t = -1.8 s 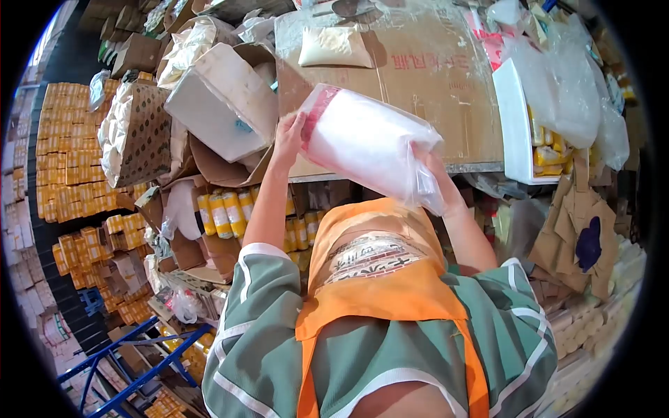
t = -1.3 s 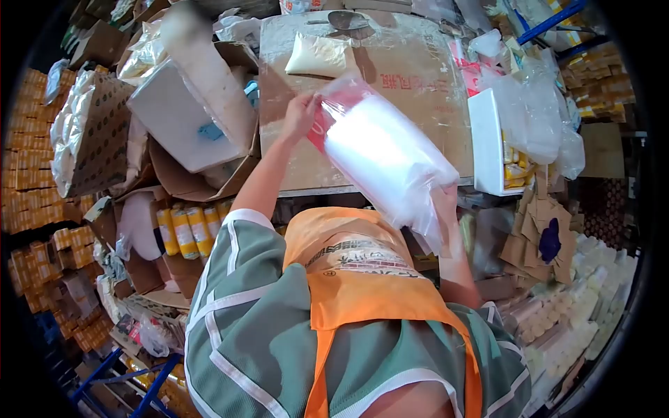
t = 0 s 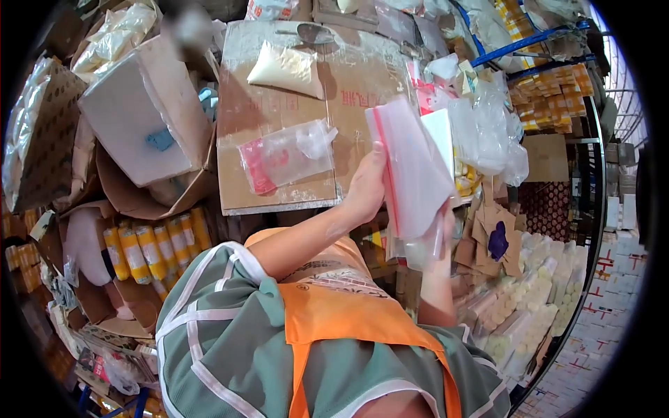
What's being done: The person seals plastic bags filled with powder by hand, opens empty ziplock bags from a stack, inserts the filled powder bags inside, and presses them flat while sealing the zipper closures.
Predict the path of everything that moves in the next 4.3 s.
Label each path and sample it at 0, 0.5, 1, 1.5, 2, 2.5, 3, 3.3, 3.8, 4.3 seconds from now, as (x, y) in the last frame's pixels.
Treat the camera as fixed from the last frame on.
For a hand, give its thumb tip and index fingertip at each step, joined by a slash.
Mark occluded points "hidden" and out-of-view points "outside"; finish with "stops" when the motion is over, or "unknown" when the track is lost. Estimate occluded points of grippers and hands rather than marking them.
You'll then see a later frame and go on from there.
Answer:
stack of red-zipper ziplock bags: (410, 167) (375, 153) (351, 153) (331, 144) (336, 126) (379, 121) (384, 113) (354, 121) (368, 108) (295, 168)
clear wrapper with red print: (287, 156) (287, 156) (287, 156) (287, 156) (287, 156) (287, 156) (287, 156) (287, 156) (287, 156) (277, 141)
single clear ziplock bag: (420, 242) (385, 234) (384, 224) (355, 230) (346, 229) (371, 228) (351, 209) (355, 195) (366, 170) (395, 232)
left hand: (377, 145)/(399, 150) (385, 154)/(378, 142) (342, 135)/(341, 126) (338, 124)/(338, 124) (347, 138)/(341, 132) (378, 120)/(367, 117) (331, 107)/(320, 102) (305, 105)/(296, 101) (301, 96)/(294, 88) (254, 173)/(245, 170)
right hand: (449, 193)/(429, 178) (409, 181)/(387, 166) (394, 179)/(393, 163) (361, 181)/(338, 175) (339, 159)/(317, 152) (345, 182)/(325, 184) (344, 172)/(333, 174) (360, 170)/(348, 168) (378, 175)/(373, 169) (408, 232)/(406, 229)

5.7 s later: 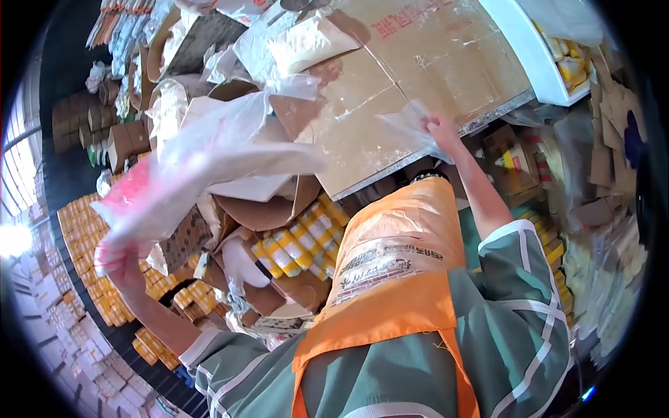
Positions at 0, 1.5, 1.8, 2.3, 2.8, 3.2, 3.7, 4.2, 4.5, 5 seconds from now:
stack of red-zipper ziplock bags: (204, 178) (329, 140) stops
clear wrapper with red print: (193, 146) hidden hidden hidden hidden hidden hidden hidden hidden (330, 332)
single clear ziplock bag: (411, 127) hidden (270, 89) (372, 158) (466, 145) (447, 167) (398, 223) (376, 222) (378, 197) (325, 146)
left hand: (130, 242)/(126, 236) (285, 82)/(288, 85) (263, 96)/(267, 93) (354, 168)/(350, 167) (453, 159)/(448, 153) (404, 183)/(403, 174) (359, 210)/(359, 205) (340, 240)/(341, 231) (346, 233)/(344, 232) (329, 205)/(325, 201)
right hand: (431, 126)/(424, 123) (375, 137)/(377, 130) (423, 154)/(423, 150) (395, 132)/(394, 134) (480, 172)/(479, 157) (494, 200)/(488, 174) (445, 220)/(439, 214) (400, 237)/(395, 225) (403, 210)/(406, 201) (351, 221)/(338, 201)

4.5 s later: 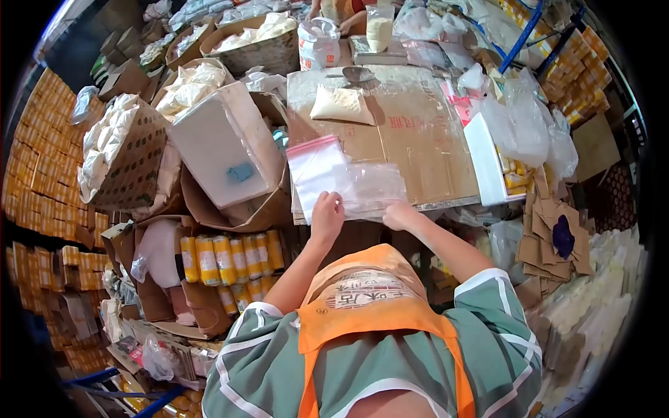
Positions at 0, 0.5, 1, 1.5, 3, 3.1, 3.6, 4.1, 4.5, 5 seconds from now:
single clear ziplock bag: (373, 189) (354, 142) (343, 235) (316, 188) (362, 147) (369, 147) (371, 138) (394, 130) (389, 133) (376, 142)
bag of cream-colored powder: (341, 106) (341, 106) (344, 105) (369, 109) (413, 168) (415, 167) (419, 163) (424, 166) (422, 177) (408, 173)
left hand: (341, 203)/(341, 200) (327, 188)/(326, 184) (344, 260)/(345, 258) (325, 200)/(328, 202) (375, 160)/(373, 162) (385, 160)/(383, 161) (386, 140)/(382, 134) (409, 136)/(407, 140) (406, 144)/(407, 144) (381, 172)/(377, 169)
right hand: (381, 213)/(383, 212) (356, 187)/(352, 172) (316, 105)/(324, 88) (361, 119)/(350, 112) (418, 142)/(417, 145) (423, 141)/(422, 143) (419, 147)/(421, 150) (414, 145)/(412, 142) (404, 152)/(404, 151) (405, 146)/(403, 139)

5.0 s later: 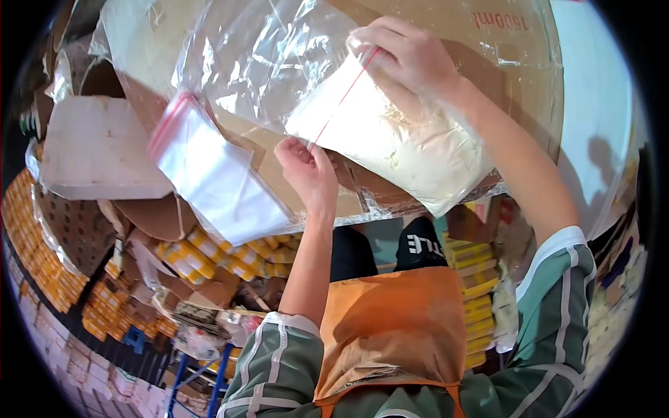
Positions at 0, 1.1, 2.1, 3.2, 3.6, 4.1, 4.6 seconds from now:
single clear ziplock bag: (274, 68) (394, 59) (408, 109) (454, 241) (427, 192) (468, 217) (478, 209)
bag of cream-colored powder: (395, 136) (427, 122) (451, 190) (460, 212) (429, 185) (468, 217) (478, 215)
left hand: (315, 141)/(305, 135) (385, 119)/(365, 113) (343, 132)/(351, 133) (395, 264)/(408, 266) (383, 203)/(390, 176) (435, 202)/(428, 178) (386, 233)/(386, 211)
right hand: (376, 52)/(365, 31) (470, 97)/(468, 85) (465, 180)/(450, 175) (508, 223)/(491, 205) (474, 186)/(465, 181) (529, 190)/(532, 186) (544, 196)/(547, 164)

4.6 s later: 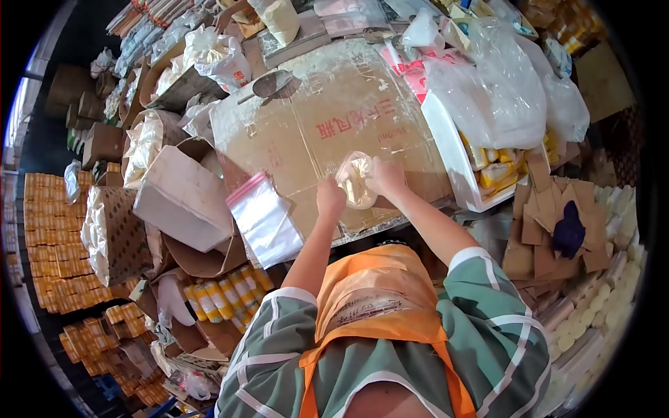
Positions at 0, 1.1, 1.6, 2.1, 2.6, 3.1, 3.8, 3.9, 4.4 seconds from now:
single clear ziplock bag: (356, 181) (361, 192) (356, 182) (347, 188) (330, 200) (331, 202) (327, 219) (326, 214) (333, 207)
bag of cream-colored powder: (358, 183) (361, 192) (357, 184) (349, 188) (331, 200) (329, 202) (327, 219) (327, 214) (334, 208)
left hand: (332, 186)/(333, 185) (336, 197)/(336, 193) (324, 194)/(323, 189) (316, 199)/(314, 204) (297, 211)/(294, 212) (313, 214)/(309, 218) (316, 221)/(315, 223) (311, 219)/(309, 219) (311, 197)/(312, 195)
right hand: (378, 173)/(380, 167) (378, 187)/(383, 191) (376, 174)/(377, 172) (365, 176)/(366, 176) (348, 188)/(352, 189) (354, 183)/(358, 187) (307, 206)/(306, 205) (313, 198)/(312, 197) (321, 189)/(318, 189)

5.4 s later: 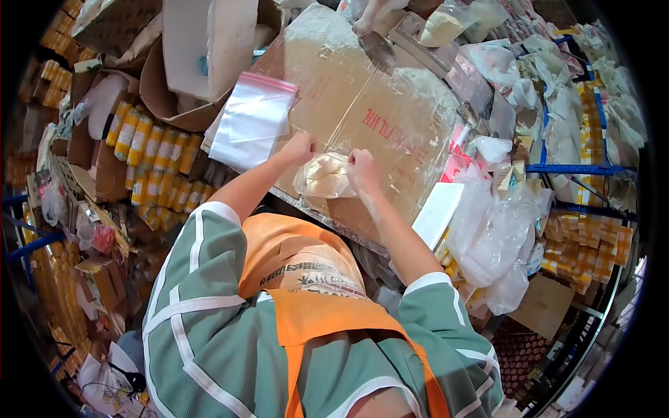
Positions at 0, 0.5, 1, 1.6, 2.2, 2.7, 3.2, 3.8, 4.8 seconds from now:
single clear ziplock bag: (326, 176) (322, 182) (343, 195) (355, 194) (353, 187) (342, 192) (342, 186) (348, 184) (348, 186)
bag of cream-colored powder: (326, 176) (326, 180) (346, 190) (355, 195) (354, 187) (341, 193) (341, 186) stops
left hand: (307, 152)/(309, 153) (301, 159)/(304, 160) (334, 183)/(333, 185) (329, 169)/(331, 171) (323, 165)/(327, 158) (331, 181)/(340, 178) (326, 176)/(338, 173) (320, 165)/(317, 162) (347, 165)/(348, 156)
right hand: (352, 161)/(352, 161) (347, 191)/(349, 185) (344, 215)/(344, 219) (388, 198)/(387, 198) (378, 200)/(377, 194) (358, 194)/(355, 187) (359, 193)/(359, 189) (376, 199)/(379, 197) (374, 187)/(371, 182)

